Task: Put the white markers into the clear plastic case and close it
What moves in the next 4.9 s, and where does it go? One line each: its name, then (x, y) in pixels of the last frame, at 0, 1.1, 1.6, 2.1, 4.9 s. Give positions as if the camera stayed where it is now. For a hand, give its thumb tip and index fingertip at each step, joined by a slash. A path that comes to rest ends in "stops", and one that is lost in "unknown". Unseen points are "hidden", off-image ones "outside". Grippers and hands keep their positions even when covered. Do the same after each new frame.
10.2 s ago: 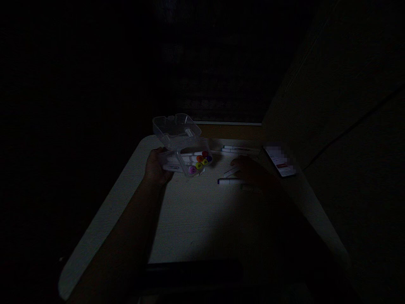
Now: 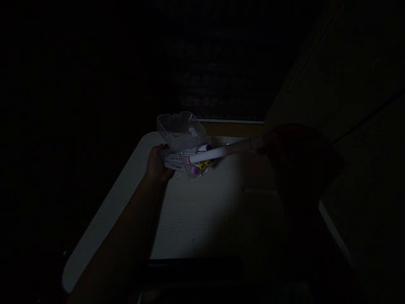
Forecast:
white marker with pink cap: (228, 150) (215, 163) (206, 164) (205, 163) (181, 159)
right hand: (265, 137)/(268, 133) (233, 164)/(225, 163) (221, 174)/(215, 168) (226, 170)/(222, 163) (229, 159)/(222, 156)

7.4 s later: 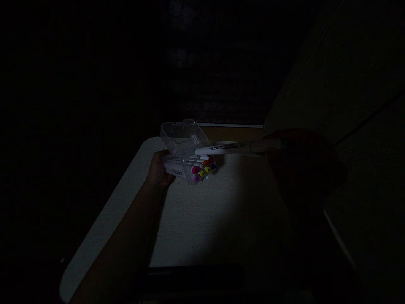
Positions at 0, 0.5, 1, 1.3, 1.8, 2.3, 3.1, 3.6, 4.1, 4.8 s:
white marker with green cap: hidden (216, 153) (191, 158) (192, 157) (192, 158) (191, 158) hidden hidden (193, 158) (192, 158)
white marker with light blue cap: hidden hidden (241, 150) (241, 150) (243, 155) (246, 156) (233, 155) (220, 158) (187, 160) (187, 160)

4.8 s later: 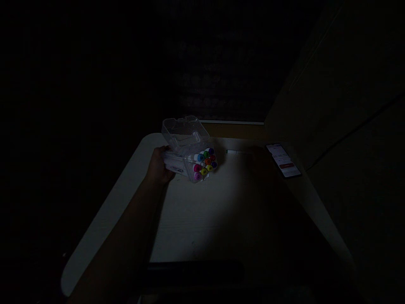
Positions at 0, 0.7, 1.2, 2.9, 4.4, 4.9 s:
clear plastic case with hinged lid: (189, 156) (188, 157) (188, 157) (208, 155) (222, 156) (227, 159)
white marker with pink cap: (183, 163) (182, 164) (182, 163) (200, 161) (210, 163) (215, 161)
white marker with green cap: (192, 155) (191, 155) hidden (213, 152) (228, 156) (232, 155)
white marker with light blue cap: (186, 157) (185, 157) hidden (204, 152) (219, 155) (223, 155)
white marker with teal green cap: (242, 152) (251, 147) (233, 156) (196, 155) (210, 156) (214, 154)
left hand: (167, 146)/(172, 147) (166, 147)/(172, 147) (166, 147)/(173, 146) (198, 153)/(200, 156) (221, 191)/(222, 169) (221, 192)/(222, 164)
right hand: (241, 157)/(241, 148) (258, 139)/(261, 132) (247, 158)/(245, 149) (222, 170)/(216, 143) (219, 178)/(235, 125) (221, 178)/(243, 121)

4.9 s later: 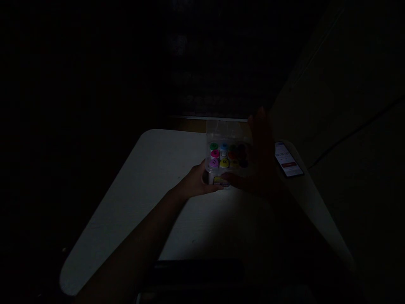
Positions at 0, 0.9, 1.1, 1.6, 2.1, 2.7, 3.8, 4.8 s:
clear plastic case with hinged lid: (227, 157) (232, 157) (231, 157) (217, 153) (219, 153) stops
white marker with pink cap: (214, 159) (217, 168) (216, 167) hidden hidden hidden hidden hidden
white marker with green cap: (232, 153) (237, 162) (237, 161) hidden hidden hidden hidden hidden
white marker with light blue cap: (223, 152) (228, 161) (227, 160) hidden hidden hidden hidden hidden
white marker with teal green cap: (213, 151) (217, 160) (216, 159) hidden hidden hidden hidden hidden
left hand: (220, 190)/(221, 162) (222, 196)/(226, 169) (222, 196)/(226, 170) (219, 181)/(214, 159) (217, 181)/(213, 167) (217, 182)/(213, 167) (219, 181)/(216, 166) (217, 182)/(214, 172)
right hand: (220, 177)/(244, 116) (252, 138)/(260, 110) (256, 144)/(265, 105) (226, 167)/(225, 137) (220, 165)/(223, 143) (218, 165)/(225, 146) (222, 166)/(225, 146) (222, 171)/(222, 144)

